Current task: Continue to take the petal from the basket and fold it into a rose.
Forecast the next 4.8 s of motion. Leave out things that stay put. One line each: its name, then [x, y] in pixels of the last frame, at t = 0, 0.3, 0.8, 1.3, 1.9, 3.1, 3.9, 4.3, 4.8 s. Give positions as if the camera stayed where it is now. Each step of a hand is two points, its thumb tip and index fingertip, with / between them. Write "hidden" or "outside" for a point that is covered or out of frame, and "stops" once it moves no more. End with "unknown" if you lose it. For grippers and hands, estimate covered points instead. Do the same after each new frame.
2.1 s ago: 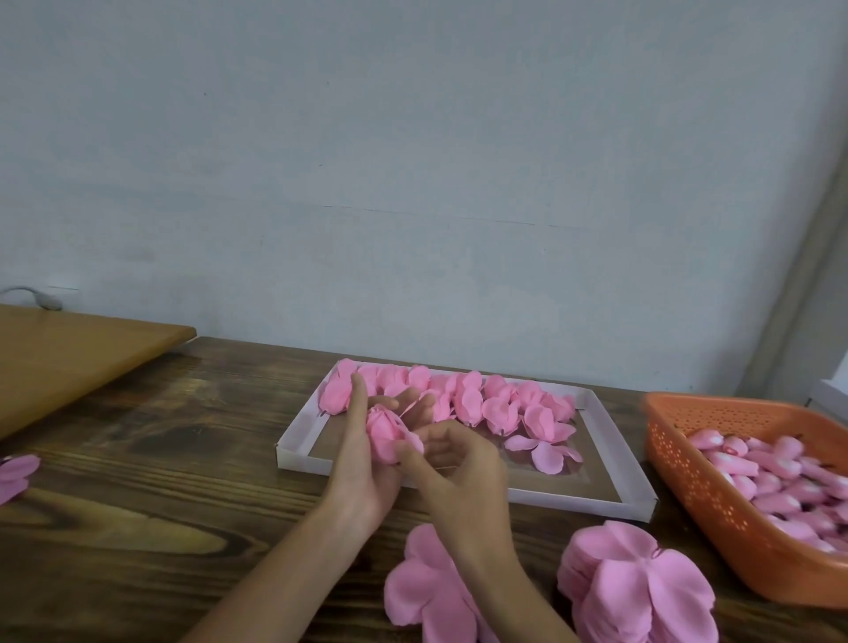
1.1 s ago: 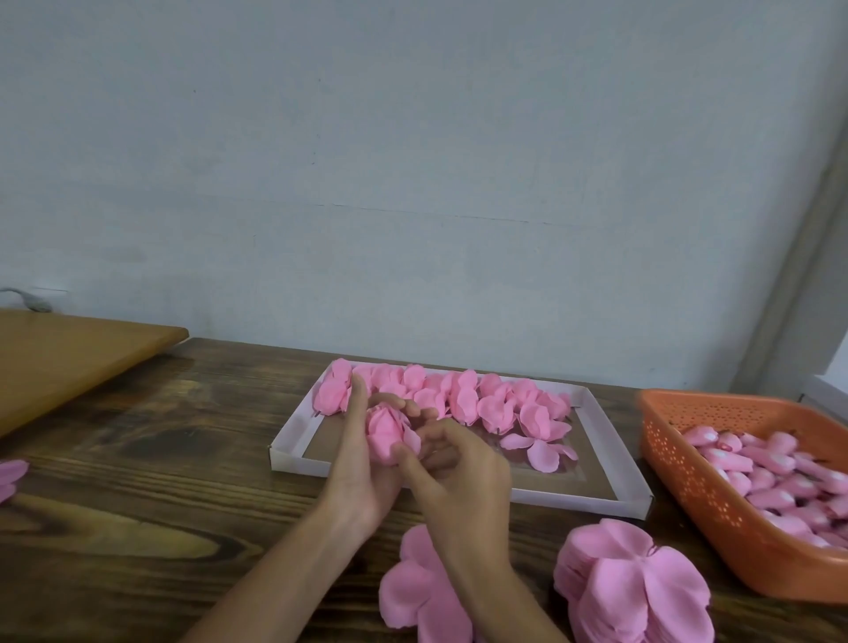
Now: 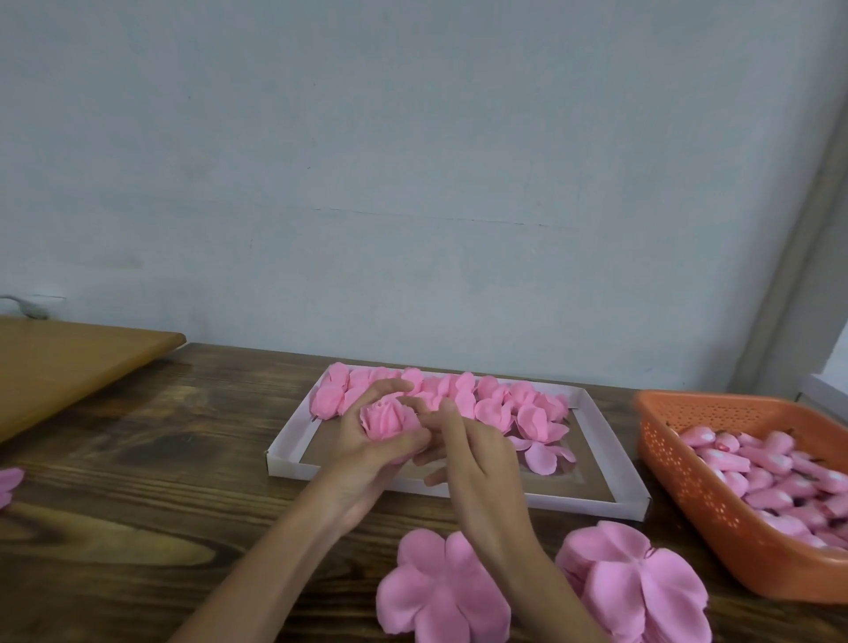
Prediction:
pink foam rose: [388, 419] [395, 425] [400, 426] [393, 420] [401, 428] [406, 440] [388, 437] [379, 442] [396, 444]
left hand: [437, 435]/[418, 387] [415, 398]/[412, 386] [394, 390]/[411, 394] [436, 446]/[426, 384] [420, 424]/[428, 394] [451, 458]/[439, 423] [432, 444]/[414, 441] [393, 391]/[389, 404] [403, 388]/[414, 397]
right hand: [451, 398]/[403, 401] [419, 418]/[407, 422] [420, 428]/[421, 437] [414, 443]/[412, 438] [426, 440]/[417, 446] [412, 444]/[412, 423] [400, 463]/[384, 432] [391, 454]/[415, 418] [385, 461]/[393, 446]

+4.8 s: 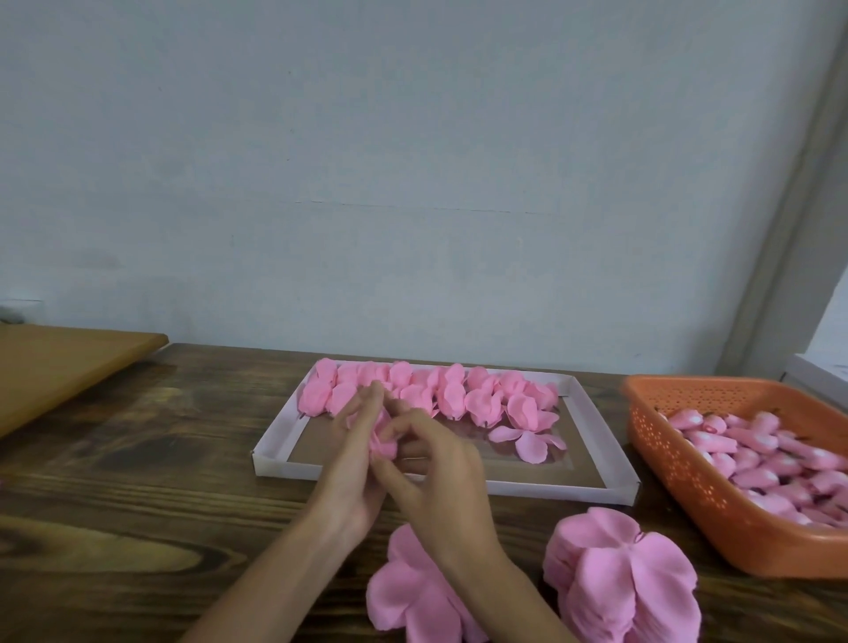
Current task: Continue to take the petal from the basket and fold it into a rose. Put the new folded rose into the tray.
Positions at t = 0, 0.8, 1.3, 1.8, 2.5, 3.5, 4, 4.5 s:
pink foam rose: [382, 439] [379, 421] [368, 422] [362, 420] [363, 426] hidden hidden [302, 419]
pink five-lobed petal sheet: [417, 583] [417, 583] [417, 583] [417, 583] [417, 583] [417, 583] [417, 583] [441, 578]
left hand: [387, 382]/[401, 390] [418, 413]/[425, 405] [408, 403]/[423, 404] [410, 403]/[414, 427] [405, 389]/[377, 421] [325, 414]/[315, 395] [339, 422]/[315, 360] [419, 541]/[419, 535]
right hand: [372, 456]/[379, 441] [389, 445]/[396, 431] [379, 451]/[378, 410] [373, 431]/[359, 425] [373, 449]/[367, 450] [413, 430]/[428, 416] [689, 299]/[682, 302] [698, 444]/[688, 424]

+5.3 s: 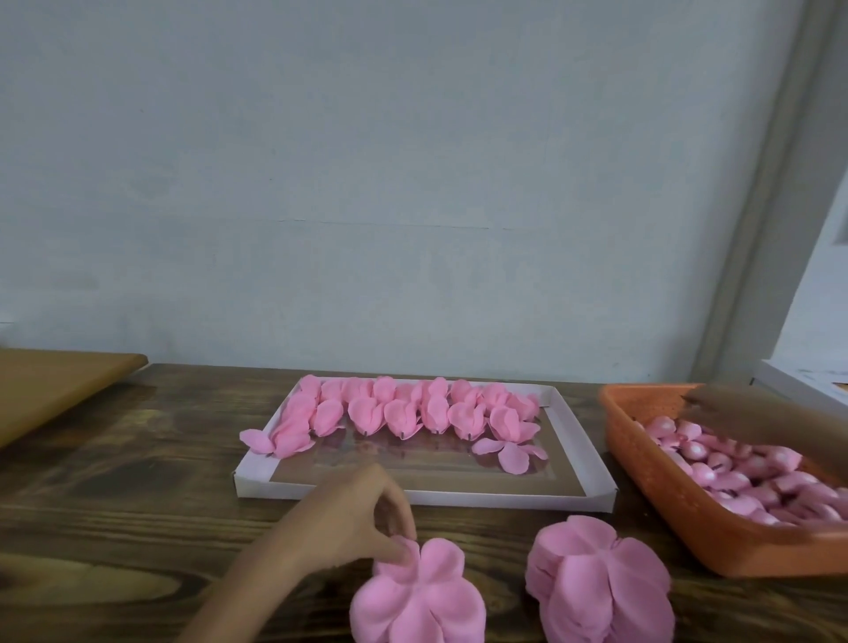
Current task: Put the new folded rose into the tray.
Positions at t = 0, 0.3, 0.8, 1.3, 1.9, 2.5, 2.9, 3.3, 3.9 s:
pink five-lobed petal sheet: [417, 589] [418, 587] [415, 582] [416, 473] [389, 429] [388, 424] [398, 424] [402, 430] [410, 421]
pink foam bud: hidden hidden hidden [675, 352] [426, 405] [430, 402] [431, 408] [430, 414] [437, 403]
left hand: [407, 557]/[414, 549] [400, 560]/[401, 545] [414, 552]/[406, 550] [395, 460]/[380, 464] [379, 417]/[372, 390] [378, 409]/[384, 379] [382, 407]/[390, 379] [398, 407]/[406, 384] [414, 413]/[415, 396]
right hand: [685, 415]/[696, 423] [690, 381]/[702, 401] [706, 404]/[695, 379] [644, 363]/[653, 352] [414, 415]/[418, 386] [420, 411]/[424, 387] [421, 416]/[421, 395] [418, 423]/[422, 397] [431, 411]/[430, 386]

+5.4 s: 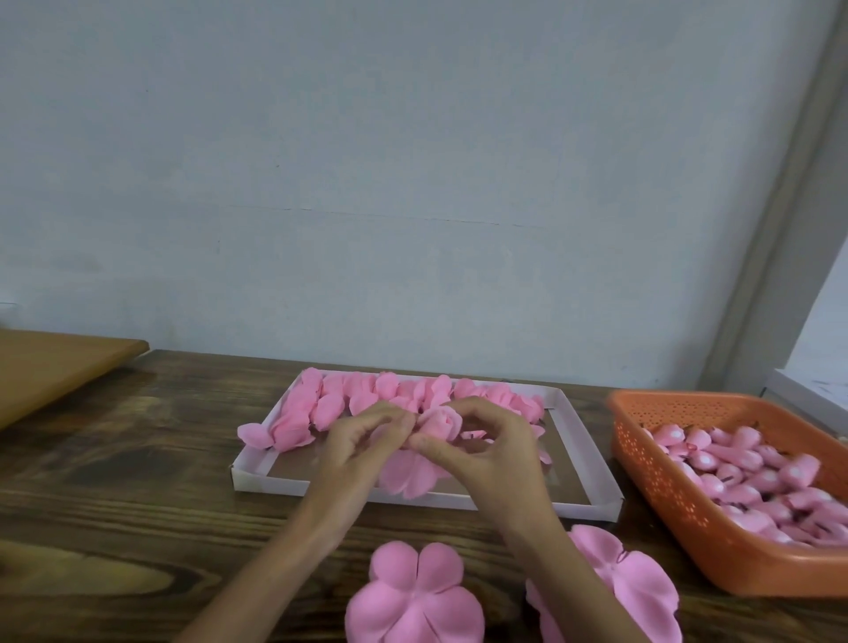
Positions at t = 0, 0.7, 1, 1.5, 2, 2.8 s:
pink five-lobed petal sheet: [416, 453] [412, 453] [419, 461] [425, 462] [433, 444] [405, 470]
pink foam bud: [439, 426] [431, 437] [434, 434] [435, 429] [456, 416] [419, 439]
left hand: [411, 409]/[430, 424] [406, 415]/[410, 408] [410, 415]/[418, 414] [397, 407]/[424, 416] [411, 421]/[414, 421] [369, 407]/[396, 436]
right hand: [411, 439]/[426, 414] [410, 454]/[419, 428] [412, 446]/[421, 416] [413, 443]/[435, 397] [439, 428]/[450, 410] [396, 453]/[411, 433]

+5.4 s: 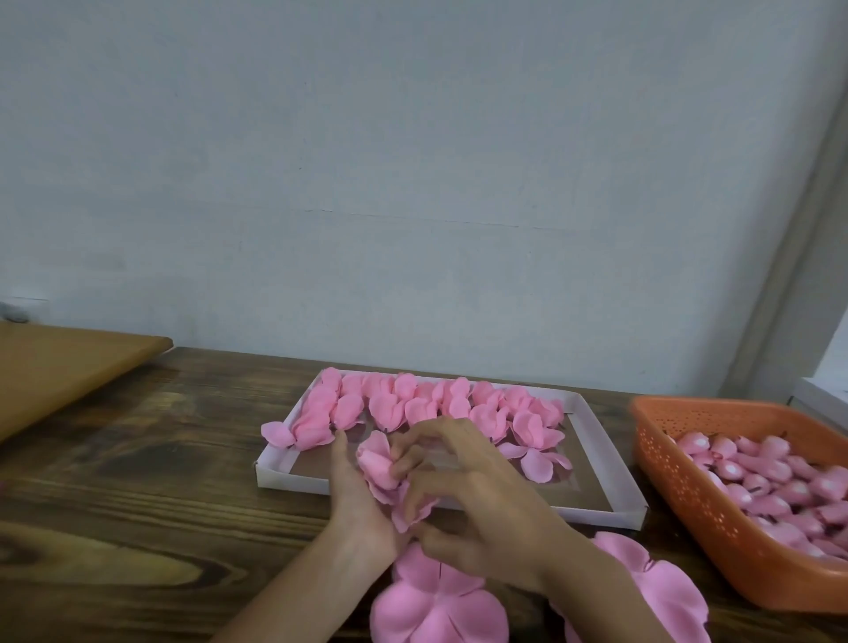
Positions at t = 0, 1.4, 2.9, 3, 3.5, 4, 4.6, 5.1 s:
pink five-lobed petal sheet: [390, 477] [405, 464] [403, 466] [405, 464] [403, 464] [410, 465] [409, 467] [421, 460]
pink foam bud: [376, 461] [394, 447] [395, 450] [393, 449] [399, 446] hidden hidden [412, 447]
left hand: [355, 428]/[394, 446] [388, 408]/[426, 447] [385, 407]/[425, 447] [380, 405]/[426, 446] [382, 407]/[433, 456] [409, 412]/[432, 436] [413, 413]/[437, 443] [445, 478]/[468, 449]
right hand: [417, 528]/[404, 519] [401, 469]/[409, 469] [407, 483]/[435, 470] [405, 477]/[440, 454] [411, 472]/[431, 469] [429, 461]/[431, 444] [416, 469]/[425, 456] [441, 447]/[437, 449]

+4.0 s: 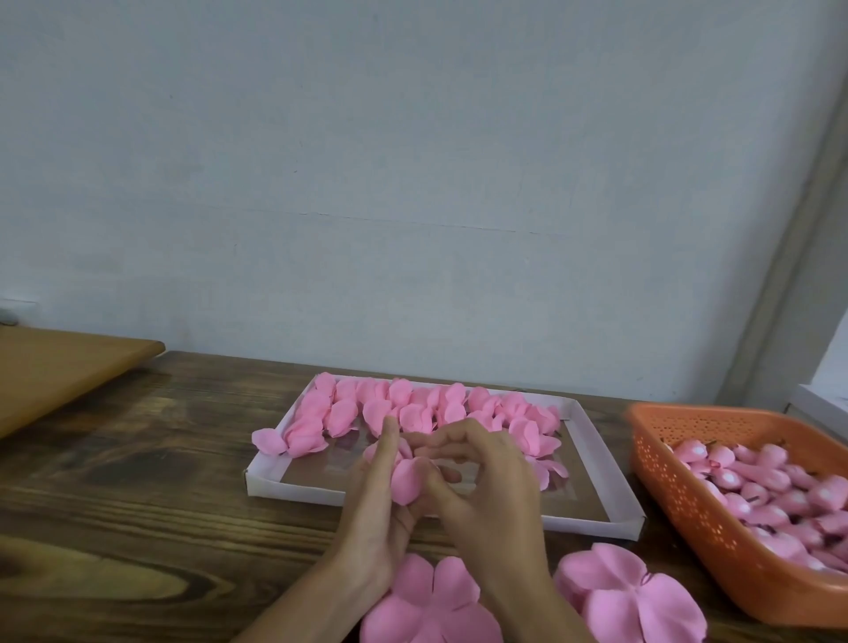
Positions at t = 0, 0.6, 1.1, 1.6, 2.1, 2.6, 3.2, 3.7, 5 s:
pink five-lobed petal sheet: [403, 475] [402, 477] [414, 469] [415, 466] [426, 473] [432, 482] [425, 470] [407, 467] [401, 487]
pink foam bud: hidden hidden [405, 456] [410, 461] [419, 472] [423, 486] [411, 472] [402, 470] [395, 475]
left hand: [402, 420]/[426, 444] [405, 422]/[431, 452] [438, 488]/[462, 457] [451, 461]/[461, 431] [466, 486]/[466, 437] [481, 503]/[466, 446] [474, 495]/[448, 470] [471, 481]/[442, 463] [404, 431]/[426, 454]
right hand: [422, 471]/[424, 453] [408, 479]/[418, 466] [434, 456]/[430, 458] [429, 456]/[432, 450] [444, 475]/[459, 474] [435, 470]/[447, 464] [437, 462]/[447, 453] [428, 450]/[418, 452] [411, 499]/[387, 468]

